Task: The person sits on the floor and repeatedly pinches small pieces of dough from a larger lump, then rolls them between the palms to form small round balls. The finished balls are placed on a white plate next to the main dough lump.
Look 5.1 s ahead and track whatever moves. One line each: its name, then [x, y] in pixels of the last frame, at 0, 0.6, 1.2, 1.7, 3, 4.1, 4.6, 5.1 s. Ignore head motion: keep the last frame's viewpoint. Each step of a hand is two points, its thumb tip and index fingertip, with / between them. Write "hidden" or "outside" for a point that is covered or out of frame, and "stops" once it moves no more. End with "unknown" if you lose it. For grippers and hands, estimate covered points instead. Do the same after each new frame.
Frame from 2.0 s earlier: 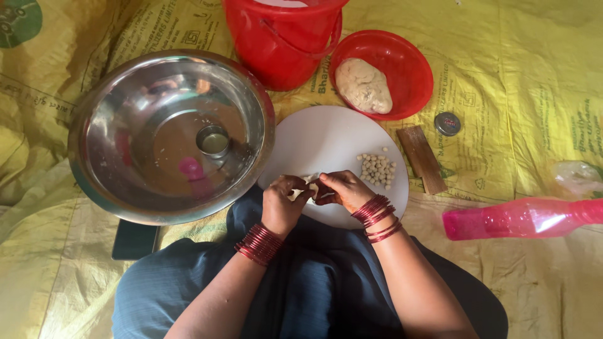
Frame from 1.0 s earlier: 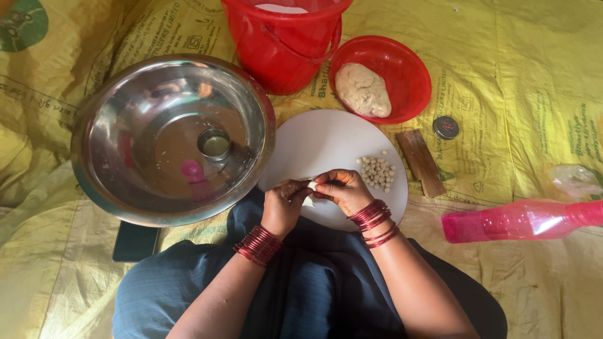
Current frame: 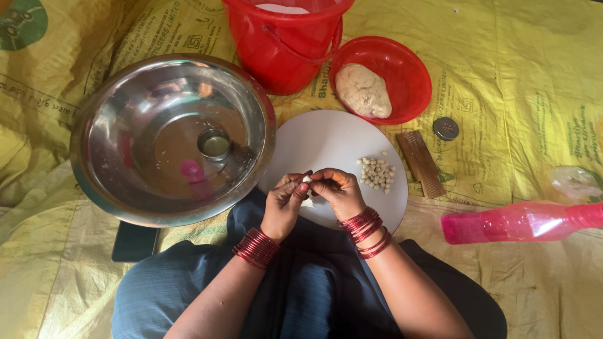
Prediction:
tiny dough ball: [307, 179] [306, 183] [311, 186] [315, 189] [386, 172] hidden hidden hidden
left hand: [307, 187]/[314, 179] [307, 190]/[312, 186] [309, 191]/[316, 196] [307, 189]/[313, 195] [300, 187]/[308, 192] [314, 200]/[313, 191] [308, 197]/[308, 191] [309, 199]/[316, 198]
right hand: [314, 184]/[313, 179] [312, 189]/[316, 163] [314, 194]/[313, 160] [313, 193]/[324, 172] [388, 172]/[386, 170] [319, 193]/[313, 189] [319, 199]/[317, 194] [315, 202]/[316, 179]

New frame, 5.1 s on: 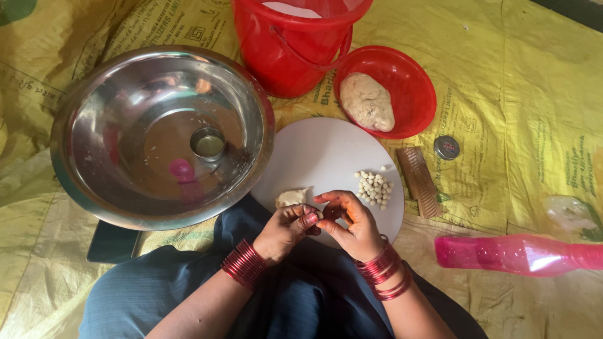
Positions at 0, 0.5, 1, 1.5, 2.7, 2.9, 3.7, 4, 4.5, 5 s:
small flattened dough lump: [292, 198] [292, 198] [292, 198] [292, 198] [292, 198] [292, 198] [292, 198] [292, 198] [305, 202] [299, 205]
tiny dough ball: [318, 216] [327, 220] [325, 217] [329, 219] [324, 219] [331, 204] [391, 197] [391, 196] hidden hidden
left hand: [312, 217]/[318, 216] [313, 214]/[322, 220] [308, 208]/[320, 216] [318, 220]/[324, 224] [316, 217]/[319, 216] [309, 208]/[316, 210] [284, 193]/[290, 188] [283, 193]/[289, 188] [297, 199]/[297, 195] [309, 203]/[301, 195]
right hand: [320, 223]/[324, 198] [323, 223]/[330, 195] [323, 224]/[332, 189] [326, 223]/[329, 194] [323, 226]/[336, 192] [333, 211]/[338, 188] [391, 199]/[393, 191] [392, 195]/[394, 193] [311, 225]/[308, 215] [315, 224]/[317, 218]

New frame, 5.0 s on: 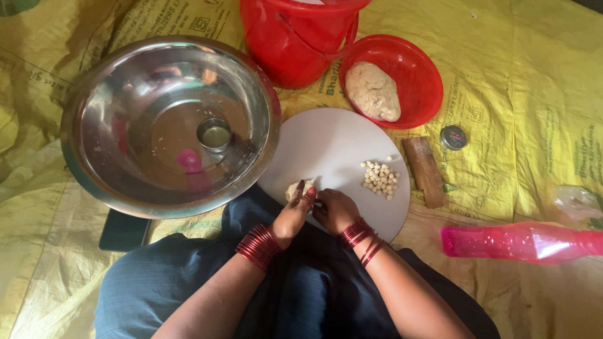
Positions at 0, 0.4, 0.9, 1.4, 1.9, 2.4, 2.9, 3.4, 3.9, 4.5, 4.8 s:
tiny dough ball: hidden [312, 209] [319, 192] [317, 188] [320, 188] [323, 193] [326, 198] [345, 187] [392, 185] hidden hidden
left hand: [310, 189]/[302, 182] [304, 184]/[316, 184] [320, 198]/[322, 191] [315, 194]/[316, 184] [315, 194]/[316, 185] [318, 200]/[327, 198] [322, 198]/[326, 200] [318, 199]/[320, 201] [303, 188]/[311, 193] [302, 181]/[303, 184] [309, 190]/[307, 197]
right hand: [316, 210]/[318, 204] [321, 210]/[313, 206] [326, 192]/[324, 189] [323, 192]/[321, 186] [332, 191]/[329, 186] [325, 198]/[331, 187] [324, 202]/[327, 177] [337, 192]/[341, 178] [395, 181]/[394, 180] [313, 211]/[319, 195] [318, 200]/[319, 197]

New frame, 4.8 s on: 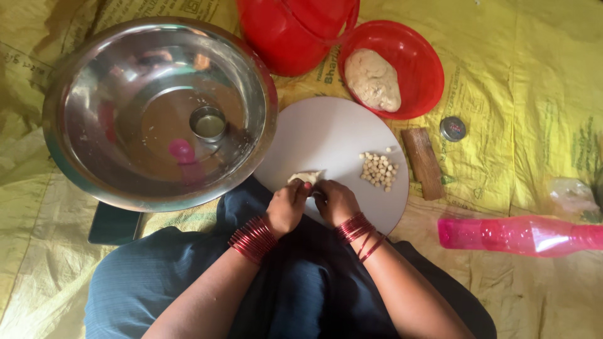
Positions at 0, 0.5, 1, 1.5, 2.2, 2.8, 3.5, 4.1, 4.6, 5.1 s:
small flattened dough lump: [304, 180] [322, 186] stops
tiny dough ball: hidden hidden [326, 188] [315, 194] [317, 182] [317, 184] [321, 190] [323, 192] [325, 193] [325, 196]
left hand: [307, 185]/[305, 191] [315, 204]/[314, 202] [319, 195]/[318, 186] [320, 199]/[315, 176] [314, 191]/[316, 182] [314, 190]/[312, 184] [317, 196]/[325, 197] [320, 196]/[324, 203] [317, 196]/[323, 199] [320, 194]/[322, 198]
right hand: [316, 195]/[317, 192] [319, 205]/[318, 201] [337, 186]/[328, 185] [322, 197]/[319, 193] [324, 186]/[322, 180] [325, 187]/[323, 181] [327, 197]/[332, 175] [323, 202]/[324, 172] [326, 200]/[327, 170] [322, 200]/[332, 177]

